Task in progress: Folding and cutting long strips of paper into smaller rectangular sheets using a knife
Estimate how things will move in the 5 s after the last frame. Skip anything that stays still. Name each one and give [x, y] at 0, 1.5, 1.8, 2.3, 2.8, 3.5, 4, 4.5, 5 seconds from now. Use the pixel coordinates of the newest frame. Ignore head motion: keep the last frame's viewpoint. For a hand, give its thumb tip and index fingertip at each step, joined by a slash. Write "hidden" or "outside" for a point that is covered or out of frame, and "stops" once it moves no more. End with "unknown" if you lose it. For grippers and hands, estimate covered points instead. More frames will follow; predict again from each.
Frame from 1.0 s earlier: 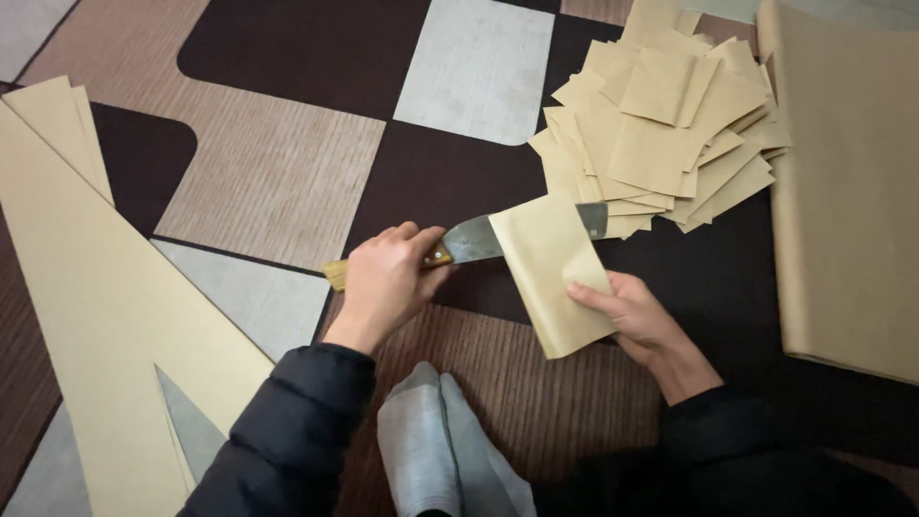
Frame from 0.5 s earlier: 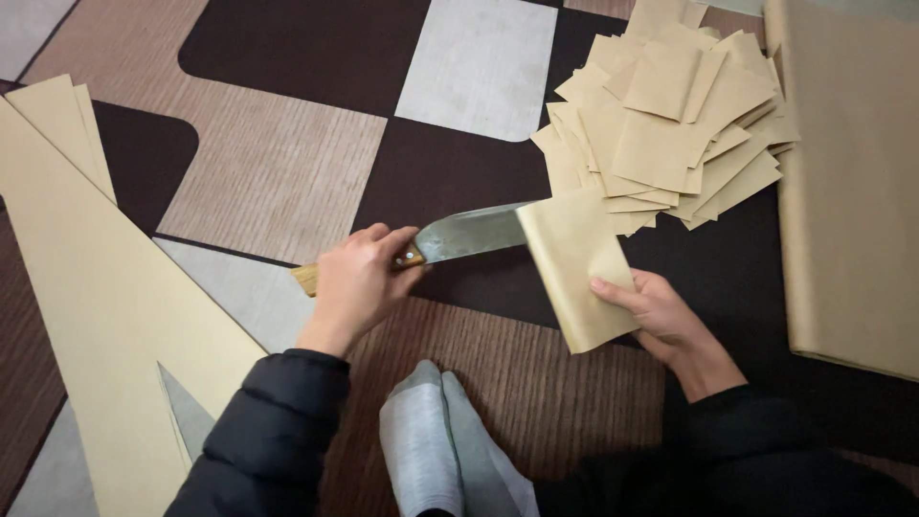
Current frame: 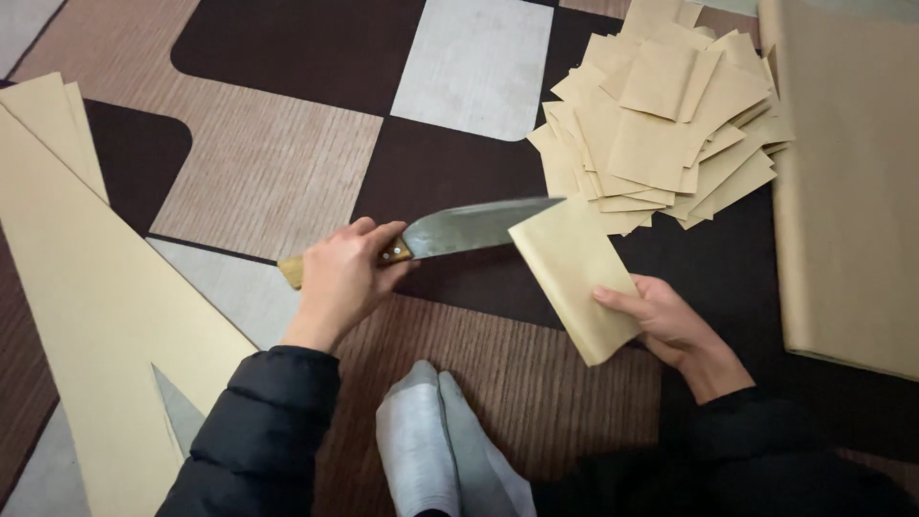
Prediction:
wooden-handled knife: [428, 238] [430, 270] [469, 255] [469, 241] [469, 240] [465, 241] [375, 178] [355, 231] [366, 233]
folded tan paper bundle: [577, 279] [599, 258] [560, 284] [551, 288] [554, 284] [551, 289] [555, 305] [557, 281] [562, 263]
left hand: [410, 269]/[405, 228] [407, 301]/[408, 261] [441, 282]/[442, 243] [447, 272]/[443, 230] [443, 270]/[442, 227] [442, 270]/[444, 227] [366, 229]/[348, 197] [390, 251]/[362, 222] [526, 245]/[523, 242]
right hand: [590, 294]/[592, 294] [618, 267]/[607, 276] [573, 302]/[573, 301] [566, 313]/[566, 309] [580, 290]/[568, 296] [575, 293]/[566, 300] [576, 309]/[571, 315] [572, 291]/[571, 280] [584, 291]/[577, 284]

